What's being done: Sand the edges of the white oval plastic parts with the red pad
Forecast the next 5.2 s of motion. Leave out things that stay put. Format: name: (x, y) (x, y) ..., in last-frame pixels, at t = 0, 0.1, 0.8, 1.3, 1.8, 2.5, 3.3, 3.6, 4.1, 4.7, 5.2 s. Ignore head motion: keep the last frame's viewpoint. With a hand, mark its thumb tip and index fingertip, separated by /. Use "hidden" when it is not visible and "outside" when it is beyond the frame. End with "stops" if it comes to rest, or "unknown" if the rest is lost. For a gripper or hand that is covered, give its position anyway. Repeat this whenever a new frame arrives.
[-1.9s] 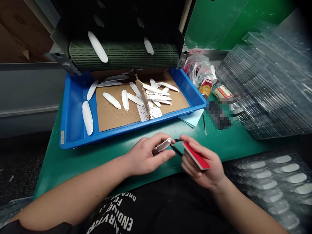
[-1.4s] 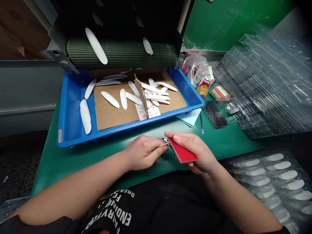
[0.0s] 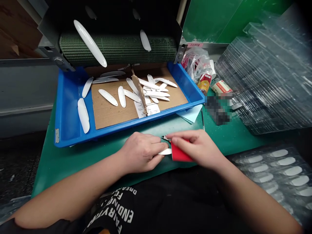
red sanding pad: (181, 153) (187, 140) (194, 140) (195, 144) (196, 146) (229, 166) (217, 165) (214, 148) (204, 147) (211, 150) (238, 168)
bunch of white oval plastic parts: (165, 151) (165, 154) (149, 141) (107, 74) (107, 67) (195, 155) (191, 162) (192, 158) (97, 77) (102, 91) (207, 156)
left hand: (160, 152)/(164, 153) (160, 151)/(164, 152) (157, 140)/(163, 141) (113, 80)/(110, 77) (116, 76)/(112, 85) (204, 156)/(203, 165) (196, 159)/(191, 159) (193, 164)/(198, 158) (110, 82)/(105, 87) (103, 98)/(96, 95) (226, 174)/(207, 163)
right hand: (178, 135)/(173, 133) (180, 132)/(175, 129) (192, 128)/(188, 126) (196, 138)/(190, 133) (199, 138)/(191, 132) (230, 137)/(205, 131) (215, 143)/(201, 133) (214, 137)/(205, 132) (208, 139)/(200, 135) (217, 141)/(206, 137) (241, 157)/(213, 142)

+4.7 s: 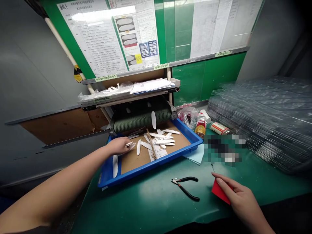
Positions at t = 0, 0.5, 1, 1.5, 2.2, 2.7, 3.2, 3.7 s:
red sanding pad: (221, 191) (219, 195) (242, 191) (220, 188) (230, 213) (223, 185) (214, 197) (216, 187)
bunch of white oval plastic parts: (130, 145) (191, 184) (197, 191) (198, 203) (199, 203) (186, 185) (181, 176) (136, 137)
left hand: (130, 149)/(127, 148) (205, 199)/(196, 193) (210, 200)/(198, 211) (199, 202)/(196, 208) (194, 196)/(197, 201) (197, 187)/(193, 195) (195, 171)/(194, 174) (142, 139)/(140, 138)
right hand: (218, 178)/(214, 176) (209, 181)/(200, 175) (224, 175)/(215, 172) (212, 178)/(207, 175) (211, 178)/(205, 175) (216, 173)/(210, 171) (206, 181)/(200, 181) (211, 175)/(209, 175)

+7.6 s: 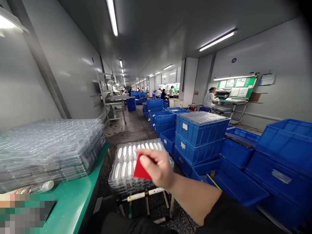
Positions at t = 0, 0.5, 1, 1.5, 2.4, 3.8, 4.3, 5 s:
red sanding pad: (143, 168) (142, 179) (125, 213) outside outside hidden hidden outside
right hand: (141, 157)/(133, 151) (141, 171)/(131, 164) (119, 196)/(116, 189) outside outside unknown

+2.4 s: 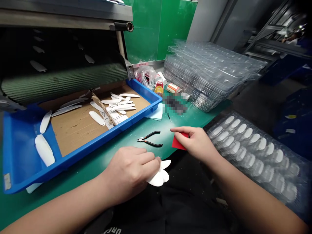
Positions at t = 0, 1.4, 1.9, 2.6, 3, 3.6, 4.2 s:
red sanding pad: (180, 142) hidden hidden (185, 143) (194, 141) (185, 144) (186, 148)
bunch of white oval plastic parts: (159, 174) (78, 111) (92, 115) (144, 144) (161, 148) (164, 164) (166, 164)
left hand: (157, 162)/(151, 170) (86, 118)/(79, 118) (89, 122)/(90, 119) (157, 144)/(150, 142) (173, 155)/(162, 157) (165, 162)/(173, 159) (164, 159)/(165, 162)

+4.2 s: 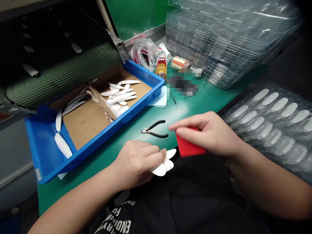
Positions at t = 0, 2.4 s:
bunch of white oval plastic parts: (164, 163) (60, 126)
left hand: (162, 157)/(163, 160) (72, 127)/(73, 125)
right hand: (173, 130)/(167, 129) (178, 136)/(175, 133)

